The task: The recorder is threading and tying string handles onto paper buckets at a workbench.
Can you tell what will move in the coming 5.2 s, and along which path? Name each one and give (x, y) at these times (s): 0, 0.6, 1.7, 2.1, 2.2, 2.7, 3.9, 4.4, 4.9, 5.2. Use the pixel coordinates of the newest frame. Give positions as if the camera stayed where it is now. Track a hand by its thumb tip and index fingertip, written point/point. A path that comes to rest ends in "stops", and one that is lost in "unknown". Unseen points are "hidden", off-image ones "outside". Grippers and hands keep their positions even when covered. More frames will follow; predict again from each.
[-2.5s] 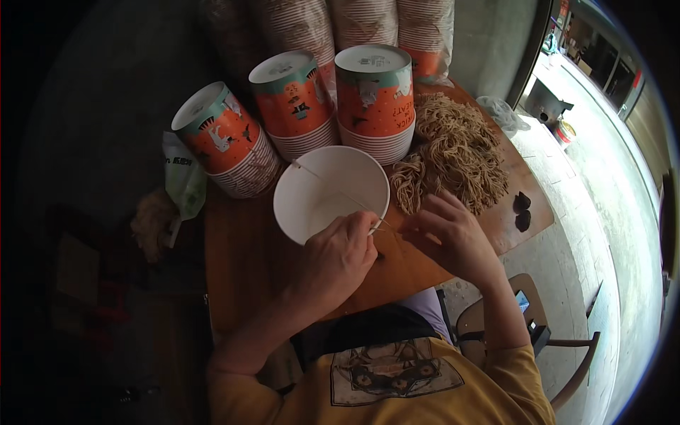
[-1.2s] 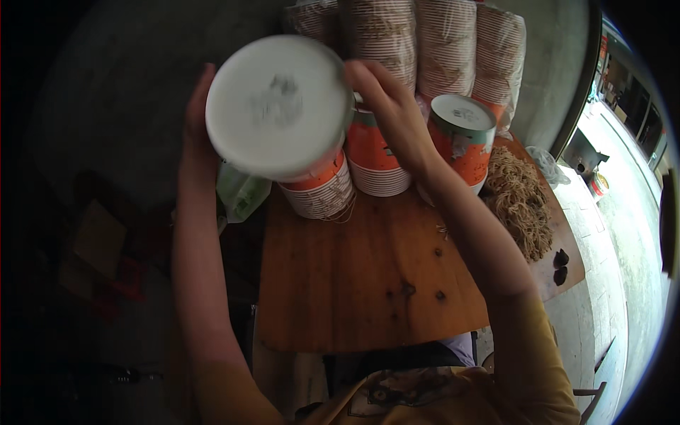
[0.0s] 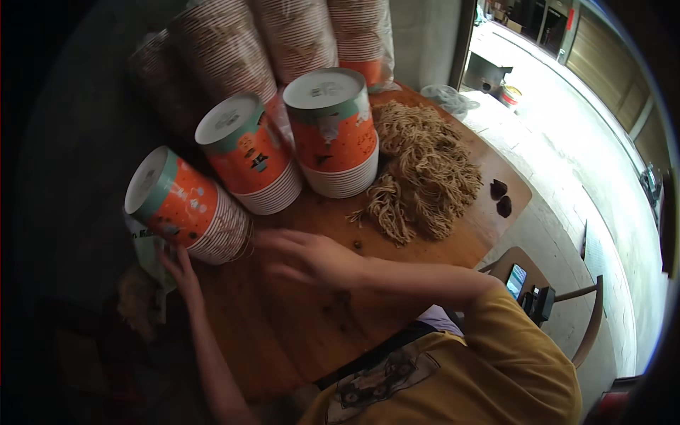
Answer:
orange paper bucket with teal band: (330, 120) (330, 120) (319, 39) (282, 237) (277, 255) (286, 253) (293, 254) (287, 255) stops
piece of tan twine: hidden hidden hidden hidden hidden hidden hidden (396, 274) (376, 328) (389, 323)
left hand: (172, 253)/(153, 246) (289, 297)/(289, 285) (305, 286)/(305, 270) (238, 279)/(223, 245) (262, 291)/(246, 259) (315, 290)/(309, 277) (330, 311)/(330, 288) (376, 368)/(377, 351) (324, 395)/(328, 387) (256, 368)/(242, 351)
right hand: (275, 271)/(255, 243) (423, 160)/(425, 143) (354, 37)/(359, 13) (378, 244)/(366, 212) (401, 209)/(395, 194) (431, 157)/(430, 152) (421, 244)/(424, 235) (400, 380)/(385, 383) (314, 422)/(305, 420) (316, 377)/(307, 372)

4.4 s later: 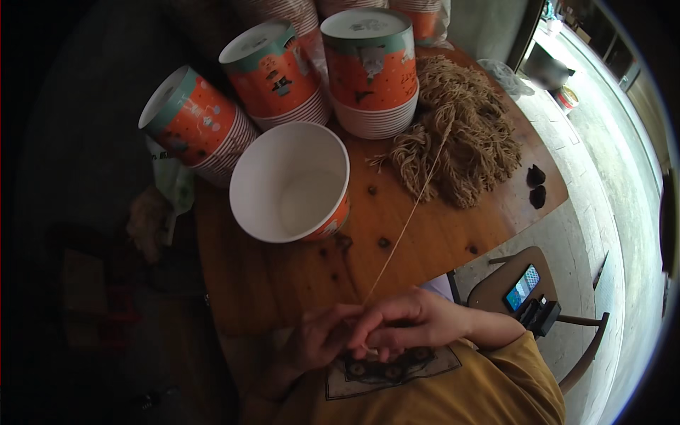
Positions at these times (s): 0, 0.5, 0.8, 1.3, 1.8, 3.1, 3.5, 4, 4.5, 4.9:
piece of tan twine: (405, 229) (371, 286) (383, 283) (354, 227) (345, 250) (341, 281) (342, 272) (344, 215) (333, 216) (329, 210)
left hand: (357, 329)/(363, 311) (297, 343)/(305, 336) (235, 298)/(225, 276) (306, 234)/(319, 206) (326, 249)/(321, 235) (341, 281)/(341, 296) (332, 283)/(331, 276) (320, 223)/(326, 198) (320, 222)/(326, 196) (318, 211)/(328, 196)
right hand: (375, 350)/(358, 348) (274, 369)/(265, 365) (290, 321)/(282, 314) (345, 228)/(350, 224) (352, 255)/(357, 245) (355, 287)/(358, 277) (351, 279)/(354, 273) (342, 217)/(353, 214) (336, 214)/(347, 211) (332, 211)/(346, 208)

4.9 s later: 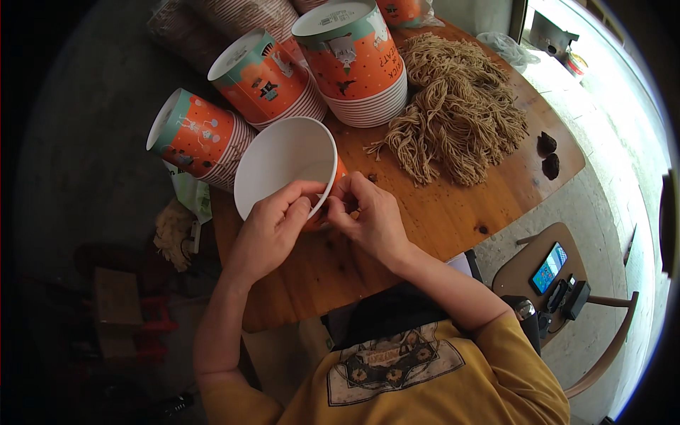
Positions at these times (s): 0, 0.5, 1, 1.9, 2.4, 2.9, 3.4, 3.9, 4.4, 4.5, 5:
piece of tan twine: (326, 202) (337, 198) (349, 194) (338, 157) (347, 154) (347, 157) (347, 166) (350, 173) (345, 179) stops
left hand: (313, 204)/(322, 188) (319, 189)/(319, 193) (305, 154)/(311, 159) (333, 160)/(343, 166) (335, 156)/(345, 158) (332, 167)/(344, 161) (340, 179)/(339, 163) (343, 186)/(338, 164) (341, 182)/(336, 154) (341, 182)/(334, 154) (336, 175)/(338, 151)
right hand: (330, 202)/(343, 198) (333, 203)/(341, 198) (358, 202)/(368, 198) (330, 145)/(338, 143) (349, 169)/(355, 158) (348, 181)/(350, 173) (354, 168)/(359, 156) (361, 179)/(366, 167) (354, 183)/(354, 166) (354, 183)/(354, 169) (352, 186)/(361, 177)

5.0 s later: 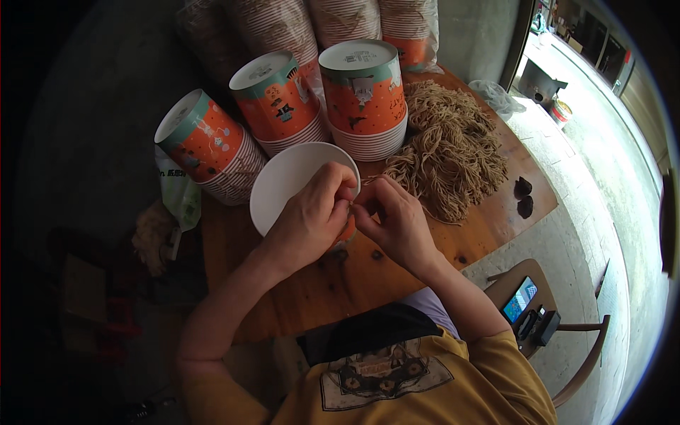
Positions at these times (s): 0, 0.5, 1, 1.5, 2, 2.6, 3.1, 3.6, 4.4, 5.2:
left hand: (343, 199)/(349, 178) (344, 207)/(346, 198) (345, 205)/(345, 191) (344, 201)/(341, 184) (343, 199)/(340, 181) (347, 205)/(345, 192) stops
right hand: (356, 211)/(364, 204) (358, 212)/(365, 206) (355, 212)/(364, 208) (353, 212)/(362, 208) (355, 213)/(359, 201) (357, 202)/(356, 203) (359, 203)/(359, 205) (358, 203)/(357, 203) (363, 210)/(361, 217) (368, 206)/(371, 210)

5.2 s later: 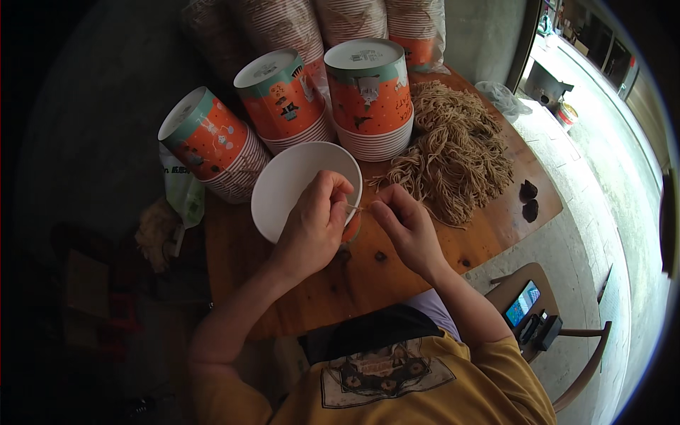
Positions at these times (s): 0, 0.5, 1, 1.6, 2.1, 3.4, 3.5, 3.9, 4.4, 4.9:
orange paper bucket with teal band: (307, 195) (307, 195) (307, 195) (299, 189) (300, 192) (289, 216) (289, 216) (293, 214) (301, 213) (304, 211)
piece of tan twine: (359, 208) (360, 209) (363, 210) (347, 231) (429, 245) (351, 194) (347, 191) (343, 182) (348, 181) (348, 176)
left hand: (343, 202)/(346, 188) (346, 202)/(347, 188) (348, 212)/(343, 199) (321, 239)/(313, 227) (340, 238)/(347, 207) (310, 253)/(311, 227) (294, 250)/(301, 227) (286, 251)/(295, 226) (317, 256)/(328, 234) (324, 257)/(334, 237)
right hand: (372, 207)/(375, 211) (368, 208)/(371, 208) (368, 214)/(375, 214) (360, 227)/(370, 231) (344, 252)/(349, 251) (442, 203)/(422, 198) (446, 204)/(429, 194) (411, 207)/(400, 210) (362, 248)/(338, 233) (377, 235)/(365, 229)

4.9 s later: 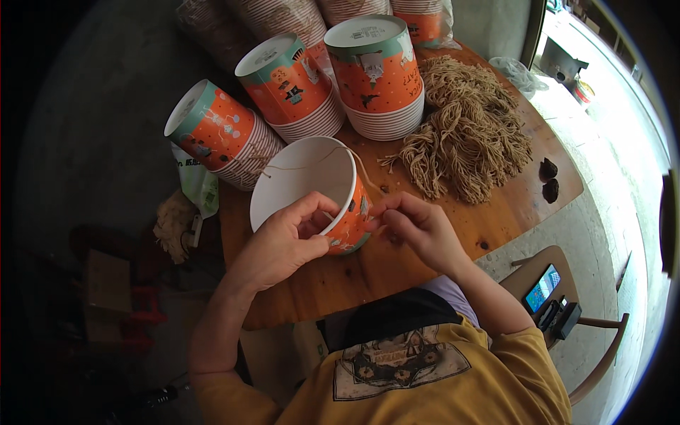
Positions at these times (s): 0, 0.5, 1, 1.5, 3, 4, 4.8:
piece of tan twine: (355, 156) (358, 152) (359, 171) (341, 194) (356, 179) (361, 166) (347, 180)
left hand: (332, 241)/(343, 221) (378, 249)/(368, 221) (387, 268)/(385, 267) (368, 254)/(359, 254) (336, 208)/(348, 204) (333, 172)/(340, 177) (365, 185)/(371, 179)
right hand: (388, 217)/(376, 211) (398, 211)/(386, 207) (415, 230)/(413, 221) (378, 255)/(381, 240) (359, 217)/(368, 215) (374, 218)/(372, 198) (361, 182)/(355, 169)

